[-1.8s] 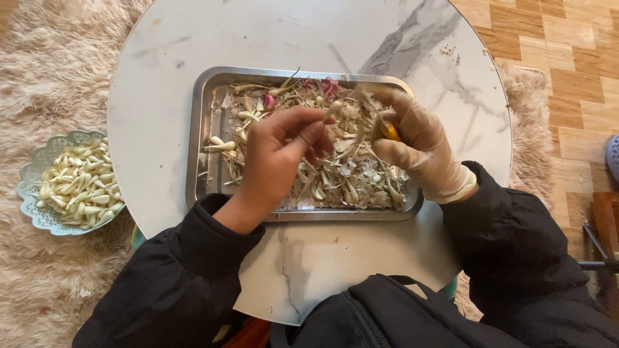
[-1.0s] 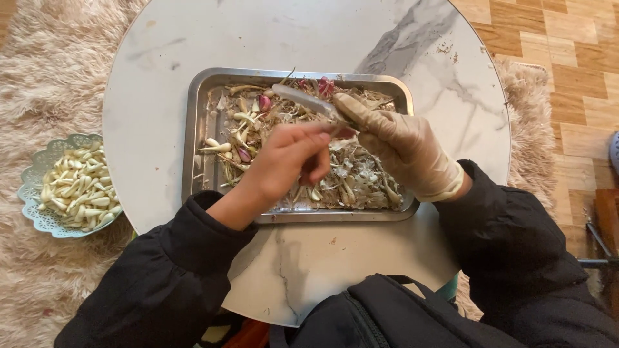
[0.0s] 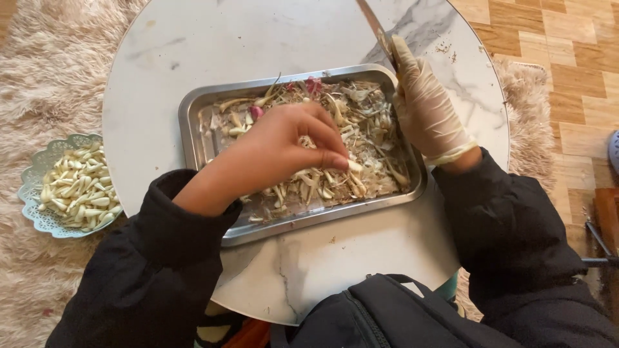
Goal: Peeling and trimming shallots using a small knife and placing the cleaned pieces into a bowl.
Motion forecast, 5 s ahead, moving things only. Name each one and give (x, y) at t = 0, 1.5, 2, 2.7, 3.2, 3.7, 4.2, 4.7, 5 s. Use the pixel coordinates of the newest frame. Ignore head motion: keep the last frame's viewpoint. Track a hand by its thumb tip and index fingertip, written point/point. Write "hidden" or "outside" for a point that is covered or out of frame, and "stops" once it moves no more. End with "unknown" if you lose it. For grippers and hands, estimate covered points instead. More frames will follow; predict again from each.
small knife with yellow handle: (385, 46) (323, 108) (314, 99) (320, 91) (325, 109) (328, 84) (330, 86) (332, 106) (330, 107)
small white shallot: (352, 165) (319, 109) (316, 114) (316, 114) (320, 112) (324, 112) (326, 108) (327, 101) hidden
left hand: (350, 170)/(347, 165) (307, 115)/(326, 90) (313, 109)/(318, 112) (314, 110)/(327, 95) (319, 115)/(334, 90) (328, 115)/(339, 95) (325, 114)/(337, 101) (324, 108)/(328, 98) (316, 108)/(322, 105)
right hand: (406, 91)/(393, 35) (339, 125)/(322, 79) (340, 125)/(314, 87) (351, 120)/(330, 84) (343, 128)/(331, 79) (351, 119)/(336, 81) (358, 123)/(341, 85) (358, 126)/(334, 85) (354, 132)/(329, 98)

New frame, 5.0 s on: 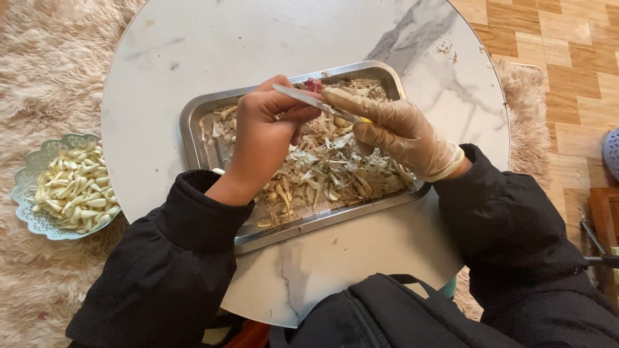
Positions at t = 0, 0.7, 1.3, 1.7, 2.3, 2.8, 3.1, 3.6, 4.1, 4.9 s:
small knife with yellow handle: (331, 109) (331, 131) (334, 106) (370, 78) (324, 118) (329, 94) (326, 96) (328, 118) (330, 99) (328, 114)
small white shallot: hidden hidden (336, 116) (331, 105) (321, 111) (325, 107) stops
left hand: (317, 110)/(323, 108) (315, 120)/(330, 118) (333, 117)/(337, 115) (330, 112)/(341, 109) (307, 122)/(329, 98) (317, 115)/(333, 100) (320, 114)/(338, 100) (320, 116)/(338, 95) (320, 118)/(342, 104) (318, 116)/(335, 96)
right hand: (355, 135)/(330, 100) (354, 151)/(335, 125) (353, 133)/(349, 115) (377, 105)/(365, 80) (360, 140)/(332, 92) (351, 124)/(332, 85) (351, 128)/(332, 88) (346, 137)/(333, 83) (350, 129)/(333, 91) (353, 135)/(331, 88)

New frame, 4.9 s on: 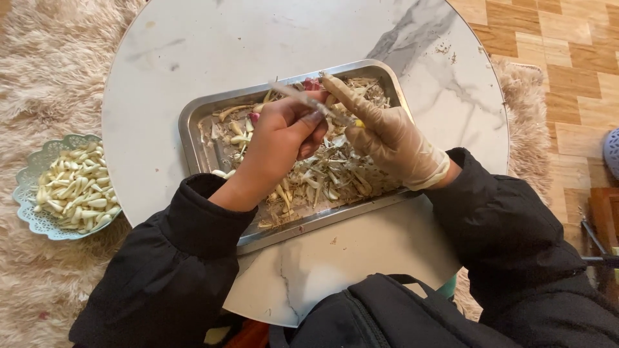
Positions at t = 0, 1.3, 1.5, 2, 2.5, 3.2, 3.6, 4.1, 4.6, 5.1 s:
small knife with yellow handle: (328, 112) (327, 125) (326, 122) (330, 97) (330, 100) (334, 96) (336, 101) (340, 105) (339, 110) (339, 119)
small white shallot: (327, 105) (324, 110) (324, 108) (326, 107) (326, 109) (327, 109) (331, 109) (330, 119) (335, 116) (330, 110)
left hand: (318, 115)/(335, 95) (313, 124)/(333, 112) (311, 126)/(332, 107) (317, 113)/(331, 105) (319, 116)/(335, 112) (319, 114)/(335, 102) (322, 112)/(338, 109) (326, 110)/(334, 114) (325, 109)/(322, 105) (322, 119)/(326, 101)
right hand: (353, 133)/(331, 86) (346, 148)/(325, 94) (351, 145)/(325, 91) (359, 121)/(335, 92) (352, 127)/(334, 94) (359, 123)/(340, 92) (359, 127)/(341, 93) (359, 128)/(341, 85) (357, 130)/(338, 87) (354, 144)/(333, 103)

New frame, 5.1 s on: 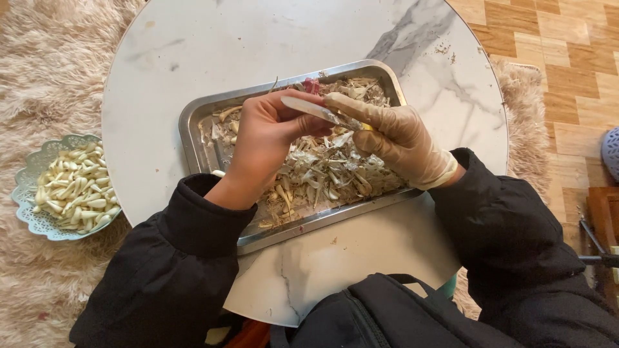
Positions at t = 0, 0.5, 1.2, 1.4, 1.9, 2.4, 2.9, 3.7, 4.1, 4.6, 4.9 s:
small knife with yellow handle: (339, 119) (332, 128) (328, 130) (329, 126) (342, 113) (350, 94) (349, 102) (338, 116) (338, 109) stops
small white shallot: (330, 110) hidden hidden hidden (345, 122) (351, 123) (347, 118) (340, 122) (338, 119) stops
left hand: (322, 119)/(326, 101) (329, 124)/(322, 117) (333, 133)/(328, 122) (337, 129)/(330, 128) (339, 127)/(343, 119) (350, 127)/(351, 118) (341, 131)/(346, 110) (335, 131)/(341, 114) (333, 128)/(332, 112) stops
right hand: (354, 144)/(333, 103) (347, 144)/(333, 111) (349, 144)/(346, 128) (352, 140)/(351, 136) (361, 128)/(353, 120) (361, 116)/(349, 92) (363, 133)/(355, 63) (353, 140)/(337, 92) (357, 133)/(332, 93) (358, 132)/(341, 100) (356, 136)/(343, 104)

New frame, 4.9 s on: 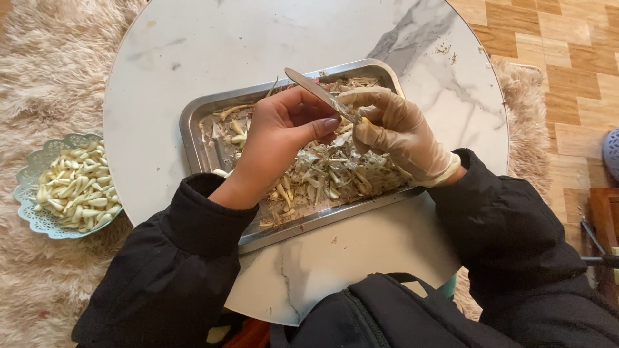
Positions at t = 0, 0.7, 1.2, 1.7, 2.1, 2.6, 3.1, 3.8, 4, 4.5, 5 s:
small knife with yellow handle: (339, 107) (338, 106) (339, 118) (338, 116) (350, 92) (342, 108) (343, 112) (338, 118) (341, 113) (339, 122) (330, 132)
left hand: (337, 126)/(334, 114) (334, 125)/(333, 115) (343, 136)/(337, 121) (339, 129)/(335, 117) (333, 126)/(328, 112) (331, 122)/(335, 107) (331, 122)/(332, 109) (326, 118)/(328, 108) (333, 124)/(335, 116) (329, 112)/(329, 104) (329, 114)/(326, 105)
right hand: (356, 135)/(344, 104) (356, 131)/(341, 104) (344, 140)/(342, 106) (352, 140)/(347, 114) (359, 117)/(354, 89) (358, 136)/(343, 98) (359, 142)/(349, 68) (356, 147)/(333, 104) (351, 137)/(347, 107) (348, 135)/(328, 97) (349, 148)/(329, 109)

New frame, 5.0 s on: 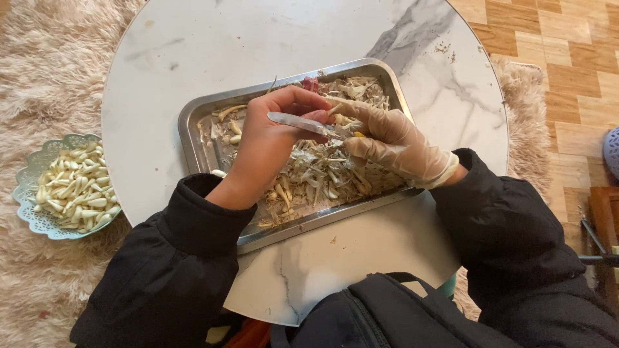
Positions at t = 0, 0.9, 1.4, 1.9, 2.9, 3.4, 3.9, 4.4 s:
small knife with yellow handle: (330, 131) (330, 129) (329, 129) (330, 124) (331, 118) (330, 126) (336, 116) (336, 115)
small white shallot: (334, 110) (331, 114) (330, 116) (331, 117) (328, 108) (326, 113) (322, 103) (324, 105)
left hand: (329, 114)/(326, 105) (326, 105)/(328, 103) (324, 104)/(327, 106) (326, 105)/(331, 106) (316, 111)/(330, 100) (318, 100)/(325, 101) (308, 96)/(317, 101) (312, 98)/(320, 105)
right hand: (348, 148)/(328, 108) (347, 146)/(330, 103) (350, 146)/(330, 107) (350, 141)/(330, 114) (351, 134)/(336, 112) (342, 142)/(330, 94) (352, 138)/(339, 91) (359, 135)/(342, 104)

